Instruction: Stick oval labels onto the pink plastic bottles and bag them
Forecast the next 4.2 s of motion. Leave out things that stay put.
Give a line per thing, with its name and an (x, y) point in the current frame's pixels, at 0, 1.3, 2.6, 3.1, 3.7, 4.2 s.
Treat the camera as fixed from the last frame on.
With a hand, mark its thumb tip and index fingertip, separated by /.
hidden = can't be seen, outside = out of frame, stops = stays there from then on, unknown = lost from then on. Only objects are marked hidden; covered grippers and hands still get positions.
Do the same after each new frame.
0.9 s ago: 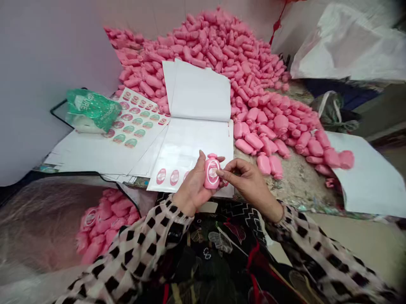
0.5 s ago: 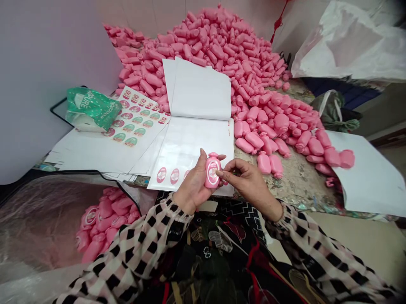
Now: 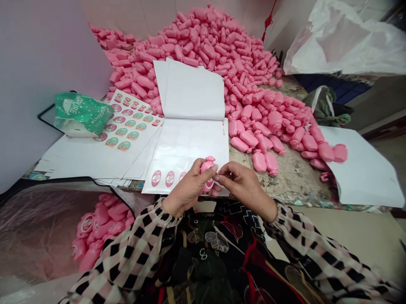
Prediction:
pink plastic bottle: (259, 161) (256, 157) (222, 201) stops
small metal label-peeling tool: (217, 182) hidden (229, 173) (228, 177) (228, 175) (232, 170)
right hand: (218, 176)/(221, 178) (255, 160)/(257, 152) (230, 172)/(230, 174) (230, 176)/(229, 178) (227, 175)/(231, 178) (231, 168)/(237, 171)

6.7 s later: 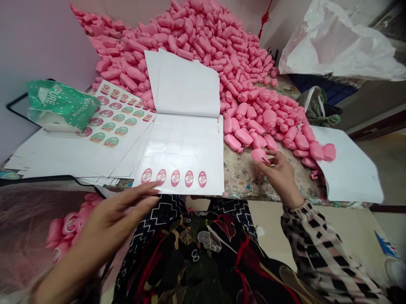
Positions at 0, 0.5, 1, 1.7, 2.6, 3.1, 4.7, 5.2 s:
pink plastic bottle: (259, 156) (202, 213) (179, 186) (201, 205) (201, 206) (197, 213) (176, 200) hidden
pink oval label: (202, 179) (202, 179) (202, 179) (202, 179) (201, 179) (208, 168) (191, 194) hidden
small metal label-peeling tool: (266, 164) (211, 215) (214, 174) (209, 175) (207, 179) (217, 167) (207, 187) (232, 161)
left hand: (153, 200)/(156, 187) (212, 213)/(216, 207) (198, 197)/(191, 195) (197, 207)/(209, 188) (196, 206)/(211, 184) (201, 213)/(211, 193) (199, 185)/(200, 182) unknown
right hand: (255, 162)/(262, 153) (211, 219)/(195, 205) (216, 175)/(214, 175) (211, 174)/(212, 177) (206, 177)/(211, 181) (213, 165)/(219, 169) (205, 187)/(211, 187) (226, 162)/(227, 160)

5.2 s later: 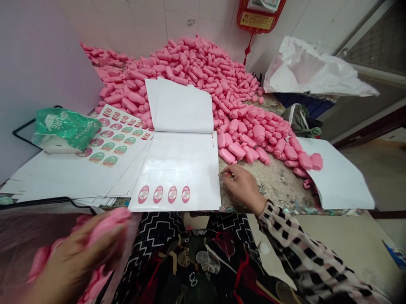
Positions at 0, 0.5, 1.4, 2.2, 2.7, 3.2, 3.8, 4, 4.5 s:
pink plastic bottle: (227, 156) (225, 160) (166, 216) (186, 222) (186, 221) (182, 226) (181, 203) (181, 203) (180, 205)
pink oval label: (186, 194) (186, 194) (186, 194) (186, 194) (186, 195) (191, 183) (183, 202) stops
small metal label-peeling tool: (227, 174) (237, 170) (195, 187) (194, 191) (191, 193) (199, 181) (194, 200) (194, 201) (198, 204)
right hand: (222, 175)/(223, 173) (232, 171)/(232, 165) (197, 188)/(196, 188) (194, 192)/(195, 193) (191, 191)/(195, 194) (196, 180)/(202, 184) (188, 201)/(195, 203) (188, 202)/(193, 204) (191, 205)/(195, 207)

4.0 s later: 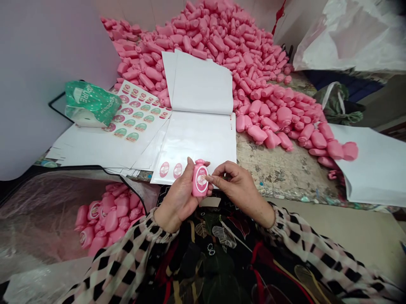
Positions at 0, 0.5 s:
left hand: (193, 159)/(209, 164) (216, 185)/(211, 170)

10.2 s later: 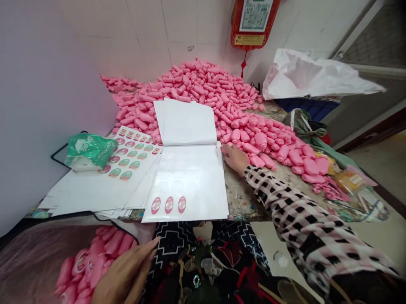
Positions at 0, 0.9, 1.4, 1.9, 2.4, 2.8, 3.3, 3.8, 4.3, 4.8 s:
pink plastic bottle: (226, 149) (166, 225) (181, 232) (184, 231) (185, 230) (182, 228) (179, 225) (175, 222) (176, 220) (176, 225)
pink oval label: (181, 204) (181, 204) (181, 204) (181, 204) (178, 207) (179, 205) (183, 200) (175, 217) (175, 222) (176, 226)
small metal label-peeling tool: hidden (195, 198) (189, 198) (189, 202) (183, 205) (187, 201) (193, 197) (185, 214) (186, 217) (192, 218)
left hand: (153, 263)/(162, 242) (174, 227)/(175, 222) (176, 237)/(187, 215) (179, 234)/(189, 211) (180, 235)/(189, 208) (177, 237)/(191, 211) (176, 237)/(189, 213) (165, 199)/(181, 205) (165, 200)/(180, 203) (185, 219)/(185, 209)
right hand: (226, 155)/(224, 147) (196, 199)/(195, 199) (190, 198)/(192, 199) (189, 202)/(191, 204) (181, 202)/(187, 206) (183, 201)/(187, 205) (189, 196)/(193, 199) (179, 214)/(186, 215) (180, 218)/(185, 218) (185, 220)/(188, 221)

